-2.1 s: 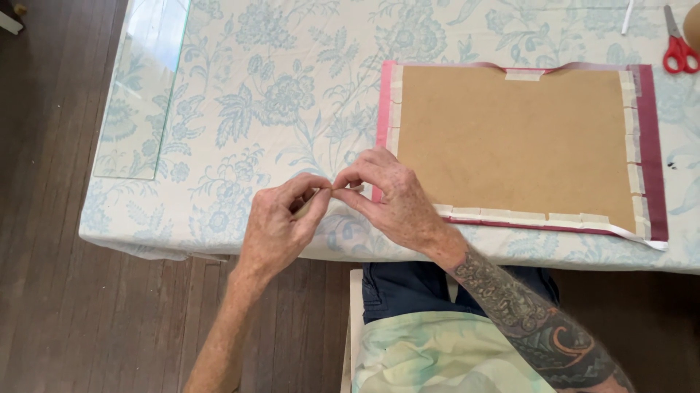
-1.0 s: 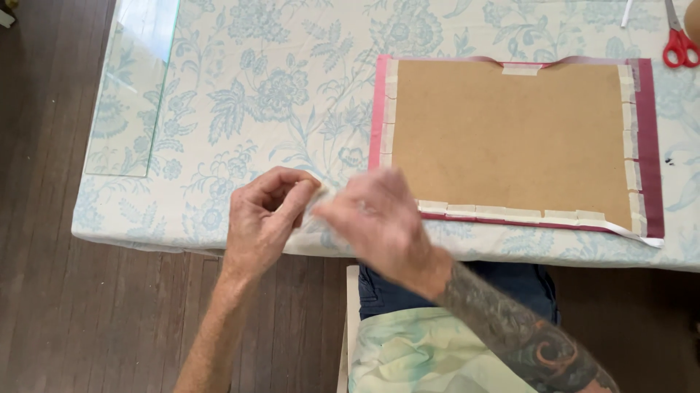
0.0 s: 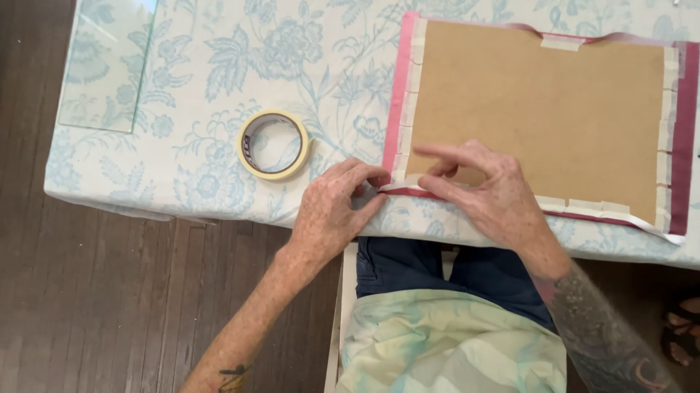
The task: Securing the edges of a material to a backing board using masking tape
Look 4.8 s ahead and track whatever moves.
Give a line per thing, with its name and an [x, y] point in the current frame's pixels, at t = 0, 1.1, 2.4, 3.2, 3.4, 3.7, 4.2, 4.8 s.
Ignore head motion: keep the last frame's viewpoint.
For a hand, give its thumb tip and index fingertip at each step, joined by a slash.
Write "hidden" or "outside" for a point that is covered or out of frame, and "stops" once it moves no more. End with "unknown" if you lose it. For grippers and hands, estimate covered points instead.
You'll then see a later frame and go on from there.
piece of masking tape: [420, 170] [390, 181] [384, 184] [394, 184] stops
left hand: [383, 197]/[385, 179] [378, 187]/[386, 167] [378, 184]/[390, 165] [382, 187]/[390, 162] [382, 190]/[388, 150] [382, 188]/[387, 150] [381, 189]/[391, 156] [387, 187]/[392, 158]
right hand: [422, 183]/[415, 148] [400, 180]/[400, 178] [385, 186]/[388, 178] [407, 196]/[398, 164] [396, 211]/[395, 171] [389, 192]/[393, 178] [396, 189]/[398, 183] [401, 184]/[397, 179]

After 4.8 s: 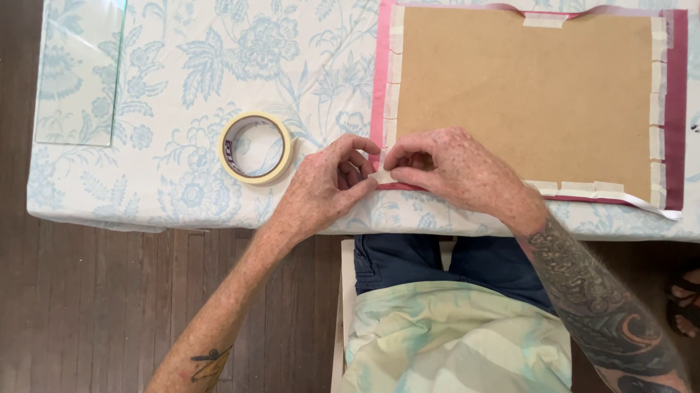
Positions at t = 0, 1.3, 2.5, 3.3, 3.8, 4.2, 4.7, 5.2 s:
left hand: [376, 182]/[378, 152] [376, 184]/[378, 169] [375, 182]/[378, 175] [377, 184]/[374, 169] [375, 185]/[378, 181] [377, 183]/[369, 179] [378, 177]/[368, 176] [376, 175]/[362, 171]
right hand: [389, 179]/[385, 173] [390, 181]/[392, 181] [394, 184]/[391, 170] [388, 184]/[394, 179] [388, 187]/[385, 178] [388, 189]/[399, 184] stops

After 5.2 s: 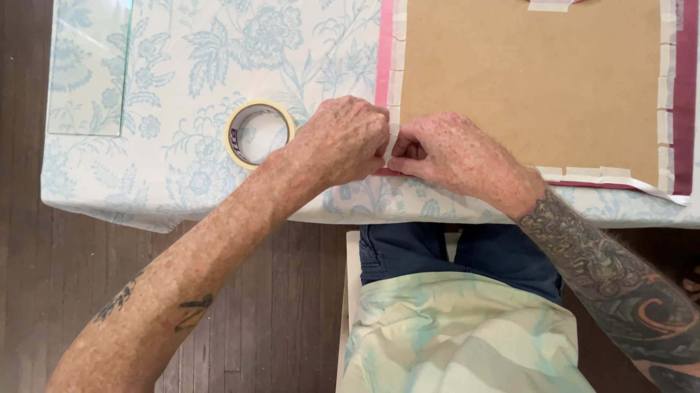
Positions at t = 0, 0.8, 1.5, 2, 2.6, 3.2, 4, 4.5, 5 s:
roll of masking tape: [259, 133] [259, 133] [259, 133] [259, 133] [259, 133] [259, 133] [261, 134] [308, 159] [326, 170]
left hand: [379, 159]/[365, 156] [377, 157]/[365, 154] [378, 159]/[377, 143] [381, 167]/[371, 133] [387, 161]/[374, 135] [375, 168]/[371, 136] [288, 182]/[285, 155] [327, 190]/[325, 170] [359, 180]/[367, 152]
right hand: [390, 168]/[398, 166] [389, 167]/[399, 167] [389, 167]/[397, 167] [397, 163]/[407, 152] [399, 165]/[408, 156] [410, 169]/[415, 156] [397, 170]/[381, 167] [353, 168]/[344, 123] [394, 169]/[391, 128]

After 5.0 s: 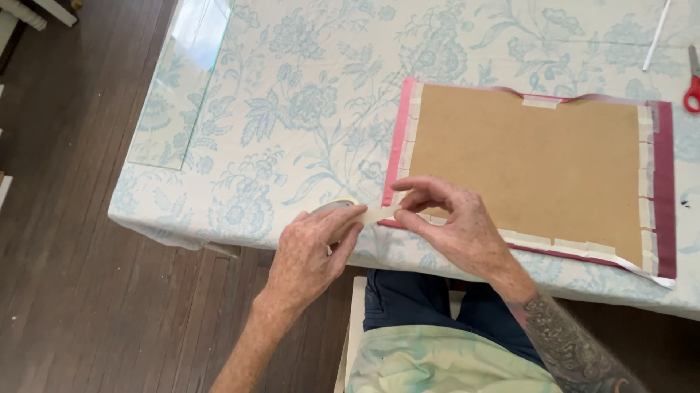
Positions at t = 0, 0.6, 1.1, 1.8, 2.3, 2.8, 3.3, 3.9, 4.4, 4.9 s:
roll of masking tape: [334, 214] [369, 202] [297, 198] [357, 176] stops
piece of masking tape: [378, 214] [388, 211] [514, 257] [687, 319] [664, 287] [662, 262] [650, 262] [646, 263] [661, 265] [657, 259]
left hand: [361, 226]/[370, 204] [387, 227]/[388, 220] [287, 195]/[287, 212] [415, 195]/[399, 183] [659, 283]/[658, 279] [660, 254]/[662, 261] [638, 255]/[657, 247] [633, 256]/[642, 254] [652, 261]/[642, 263] [646, 254]/[635, 258]
right hand: [390, 220]/[391, 187] [399, 219]/[395, 210] [470, 274]/[440, 249] [692, 325]/outside [664, 291]/[690, 268] [669, 264]/[677, 266] [657, 267]/[666, 267] [650, 269]/[666, 266] [664, 277]/[675, 269] [672, 265]/[673, 256]

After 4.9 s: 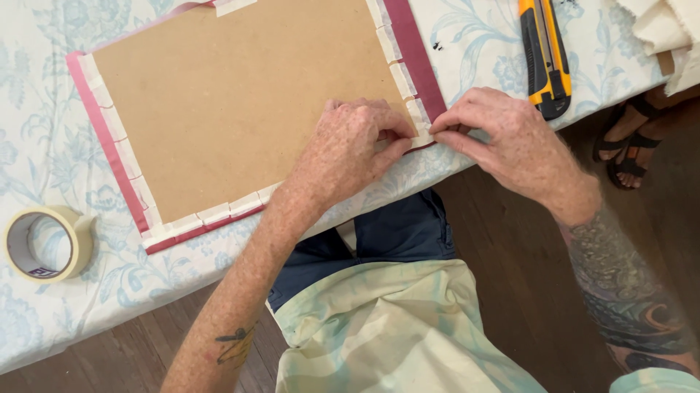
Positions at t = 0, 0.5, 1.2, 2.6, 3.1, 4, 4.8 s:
piece of masking tape: [422, 140] [421, 141] [414, 141] [412, 141] [408, 141] [413, 143] [404, 143]
left hand: [409, 141]/[406, 147] [408, 138]/[408, 143] [398, 144]/[397, 148] [396, 140]/[389, 145] [383, 138]/[384, 147] [400, 146]/[393, 122] [395, 152]/[372, 106]
right hand: [435, 139]/[433, 128] [421, 153]/[421, 119] [420, 142]/[418, 129] [420, 144]/[429, 136] [415, 139]/[428, 135] [409, 142]/[434, 140] [408, 147]/[434, 137]

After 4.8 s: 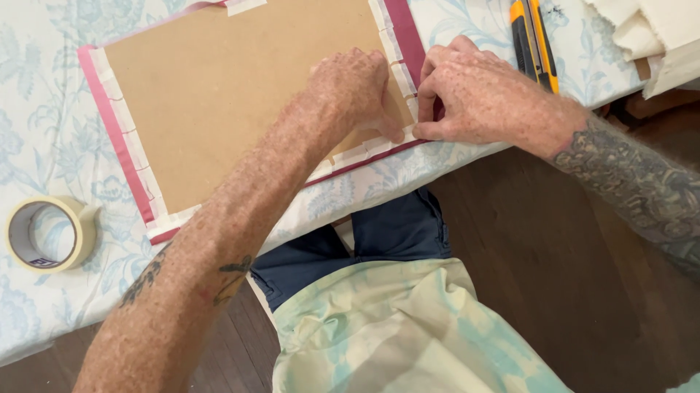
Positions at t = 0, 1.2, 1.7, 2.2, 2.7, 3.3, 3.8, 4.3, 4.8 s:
roll of masking tape: [49, 233] [49, 233] [49, 233] [49, 233] [49, 233] [49, 233] [18, 243] [11, 269] outside
piece of masking tape: [407, 135] [406, 134] [406, 137] [408, 136] [420, 131] stops
piece of masking tape: hidden hidden hidden hidden hidden hidden hidden [113, 222] [93, 258]
left hand: [398, 145]/[376, 101] [384, 138]/[375, 126] [396, 186]/[392, 141] [406, 189]/[396, 138] [431, 183]/[406, 126] [334, 199]/[288, 139] [119, 250]/[59, 223] [122, 234]/[121, 221] [92, 262]/[108, 257]
right hand: [411, 139]/[435, 130] [409, 130]/[432, 110] [409, 133]/[435, 113] [408, 133]/[436, 116] [418, 131]/[434, 109] [407, 94]/[401, 73] [106, 230]/[56, 200] [103, 235]/[85, 215] [88, 261]/[68, 256]

